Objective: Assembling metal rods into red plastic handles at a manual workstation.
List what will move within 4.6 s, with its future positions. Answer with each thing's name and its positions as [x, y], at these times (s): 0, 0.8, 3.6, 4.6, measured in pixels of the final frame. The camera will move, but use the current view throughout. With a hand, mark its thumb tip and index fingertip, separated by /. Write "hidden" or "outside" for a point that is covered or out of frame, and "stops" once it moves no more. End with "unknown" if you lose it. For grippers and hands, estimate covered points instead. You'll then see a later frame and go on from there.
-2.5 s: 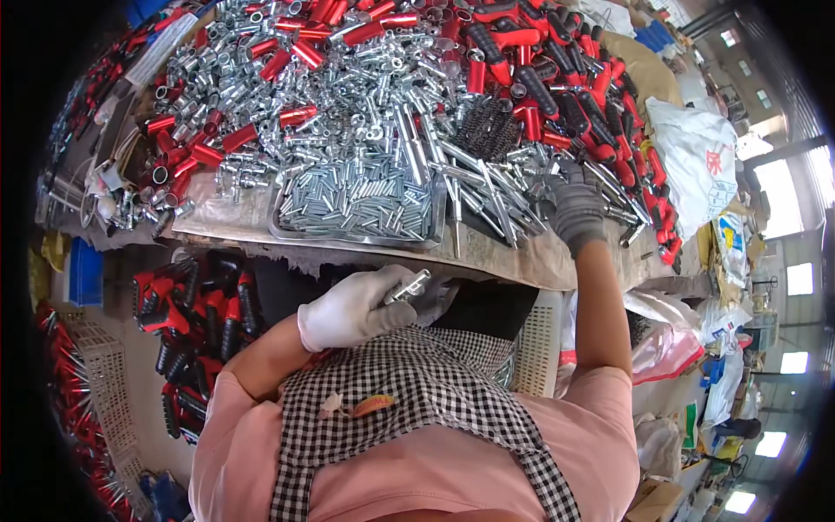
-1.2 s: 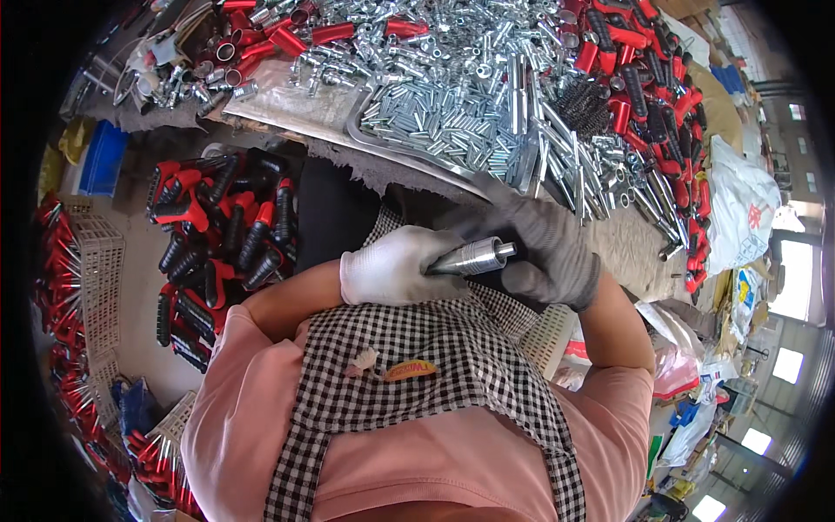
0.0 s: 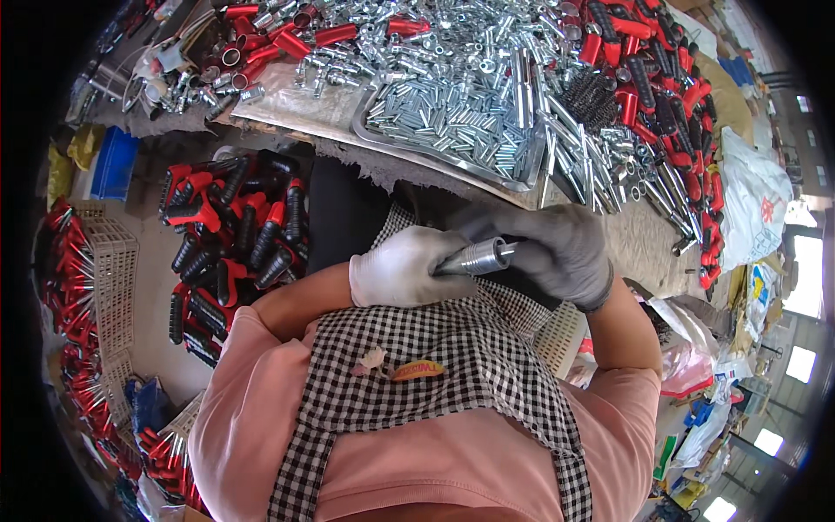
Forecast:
steel barrel and rod assembly: [472, 258] [467, 272] hidden [426, 205]
left hand: [465, 291]/[456, 268] [467, 296]/[457, 272] [457, 243]/[459, 245] [465, 242]/[460, 209]
right hand: [501, 272]/[494, 208] [481, 274]/[476, 241] [427, 205]/[428, 197] [514, 253]/[498, 242]

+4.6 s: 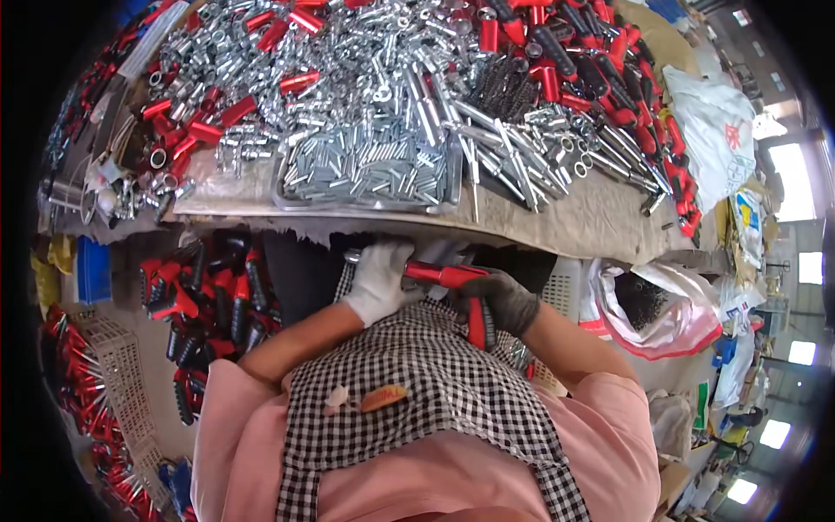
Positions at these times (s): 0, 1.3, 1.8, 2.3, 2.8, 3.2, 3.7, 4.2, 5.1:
steel barrel and rod assembly: [372, 261] [349, 311] [349, 315] [366, 281] hidden hidden hidden [306, 292] [279, 243]
red metal sleeve: [424, 271] [406, 310] [408, 312] [424, 274] [407, 252] [403, 232] [378, 250] [386, 286] [381, 279]
red and black pistol-grip handle: [472, 298] [464, 313] [473, 314] [519, 297] [610, 194] [601, 209] stops
red and black pistol-grip handle: hidden hidden hidden hidden hidden [605, 65] [635, 79] [464, 290] [442, 334]
left hand: [419, 285]/[405, 255] [380, 332]/[373, 320] [386, 331]/[377, 327] [419, 278]/[400, 279] [419, 264]/[403, 259] [423, 246]/[408, 238] [389, 265]/[369, 248] [363, 290]/[347, 284] [344, 256]/[339, 252]
right hand: [462, 287]/[447, 279] [455, 326]/[436, 296] [462, 320]/[435, 300] [506, 289]/[479, 270] [592, 192]/[613, 178] [600, 85]/[620, 77] [637, 89]/[613, 71] [463, 312]/[441, 270] [439, 299]/[403, 297]

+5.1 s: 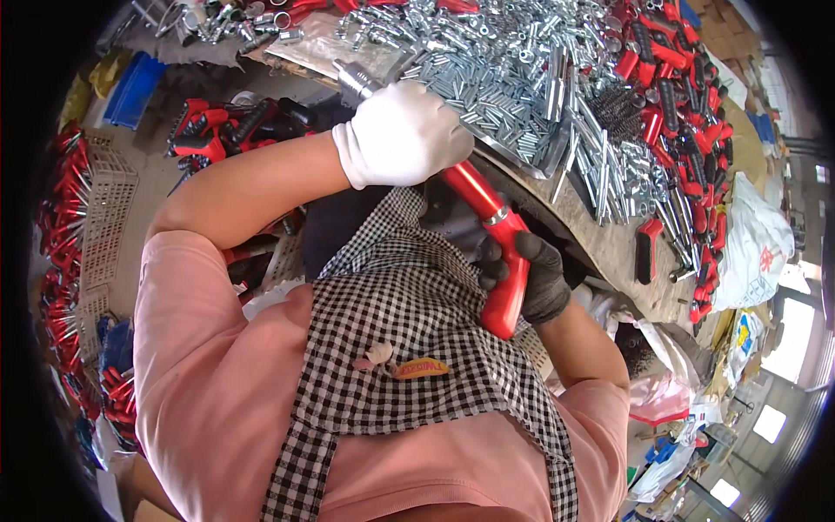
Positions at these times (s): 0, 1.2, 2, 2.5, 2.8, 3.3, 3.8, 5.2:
steel barrel and rod assembly: [376, 102] [364, 195] [382, 211] [391, 218] [406, 199] [425, 176] [445, 222] hidden
red metal sleeve: [471, 188] [462, 219] [465, 225] [463, 239] [463, 240] [477, 217] [473, 243] hidden
red and black pistol-grip handle: [509, 271] [532, 229] [513, 254] [531, 240] [533, 240] [508, 251] [478, 268] hidden
left hand: [440, 147]/[438, 141] [417, 226]/[405, 211] [433, 231]/[428, 217] [430, 256]/[424, 241] [436, 253]/[422, 244] [461, 212]/[459, 204] [456, 261]/[463, 256] [478, 245]/[476, 242]
right hand: [527, 234]/[480, 218] [491, 246]/[490, 214] [493, 258]/[491, 236] [511, 266]/[501, 244] [511, 265]/[497, 248] [492, 250]/[496, 225] [466, 246]/[467, 244] [463, 222]/[461, 197]

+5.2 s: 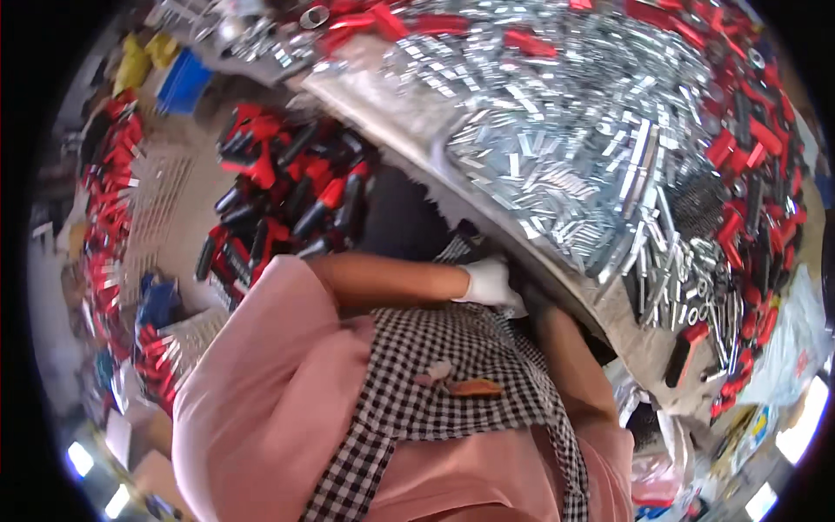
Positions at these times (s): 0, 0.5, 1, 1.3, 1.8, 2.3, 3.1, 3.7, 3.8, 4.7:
steel barrel and rod assembly: hidden [444, 296] [298, 317] [266, 309] [268, 332] hidden hidden hidden hidden hidden
red metal sleeve: hidden [485, 358] [364, 351] [311, 318] [288, 339] hidden hidden hidden hidden hidden
red and black pistol-grip handle: hidden [518, 398] [424, 377] [342, 348] [320, 352] [248, 304] [235, 239] hidden hidden hidden
left hand: [515, 303]/[515, 295] [407, 230]/[422, 245] [288, 312]/[308, 315] [261, 291]/[277, 298] [277, 321]/[290, 326] [248, 307]/[255, 301] [226, 243]/[224, 236] [505, 305]/[518, 302] [525, 312]/[537, 308] [580, 299]/[613, 277]
right hand: [504, 276]/[508, 249] [516, 400]/[508, 364] [410, 383]/[410, 329] [348, 370]/[313, 333] [317, 388]/[280, 346] [356, 365]/[333, 322] [513, 290]/[528, 257] [650, 310]/[660, 312] [671, 313]/[679, 312] [704, 303]/[689, 275]

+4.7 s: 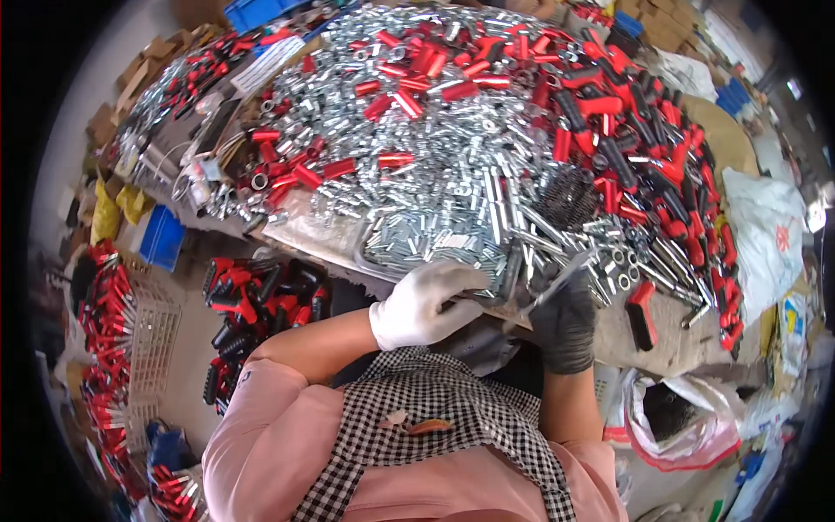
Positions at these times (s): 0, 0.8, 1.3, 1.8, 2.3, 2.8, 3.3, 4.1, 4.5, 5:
steel rod: [558, 283] [593, 288] [599, 283] [606, 289] [590, 313] [539, 335] [479, 357] [517, 330] [529, 317] [518, 337]
short steel sleeve fitting: hidden hidden hidden hidden [505, 34] [489, 362] [457, 330] [504, 311] [511, 300] [501, 330]
left hand: [469, 309]/[485, 285] [551, 286]/[570, 262] [515, 42]/[497, 30] [518, 58]/[504, 51] [512, 22]/[515, 31] [499, 378]/[506, 349] [472, 332]/[459, 339] [415, 151]/[391, 146] [438, 267]/[454, 250] [482, 338]/[503, 323]
right hand: [585, 273]/[561, 262] [587, 294]/[577, 277] [609, 287]/[583, 277] [615, 279]/[589, 297] [587, 316]/[564, 309] [473, 377]/[502, 304] [477, 375]/[482, 336] [520, 363]/[530, 334] [535, 348]/[544, 322] [503, 354]/[532, 302]

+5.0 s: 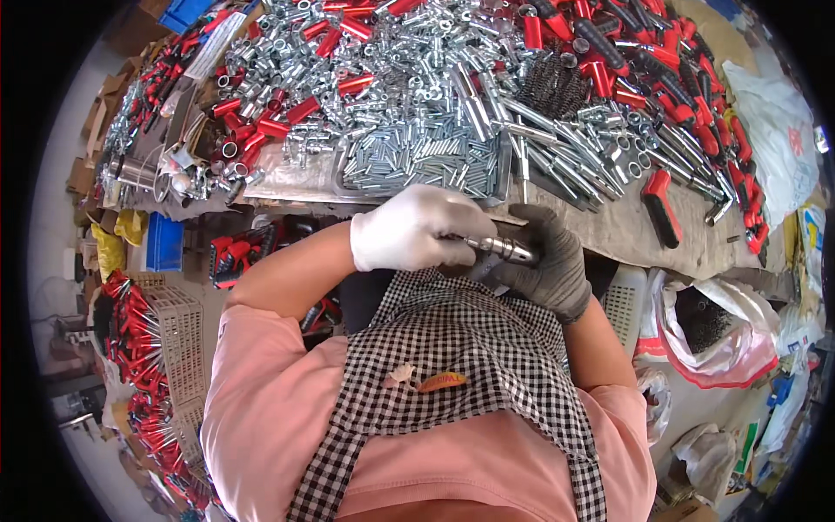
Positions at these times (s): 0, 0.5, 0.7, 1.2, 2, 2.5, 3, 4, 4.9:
steel rod: [504, 248] [530, 212] [539, 211] [510, 253] hidden hidden hidden hidden hidden
short steel sleeve fitting: [483, 243] [516, 199] [526, 196] hidden hidden hidden hidden hidden hidden
slotted steel tube: [471, 104] [471, 115] [464, 112] [442, 225] [468, 264] [505, 222] [496, 241] [474, 257] [471, 248]
left hand: [461, 257]/[482, 234] [464, 102]/[489, 81] [443, 91]/[458, 86] [420, 242]/[436, 206] [453, 275]/[471, 247] [461, 152]/[475, 138] [478, 239]/[481, 225] [450, 275]/[452, 244] [422, 260]/[427, 238]
right hand: [492, 271]/[511, 204] [533, 247]/[542, 219] [535, 248]/[548, 216] [498, 273]/[503, 241] [464, 285]/[472, 228] [510, 246]/[524, 216] [488, 257]/[500, 222] [471, 275]/[476, 241] [461, 264]/[455, 230]

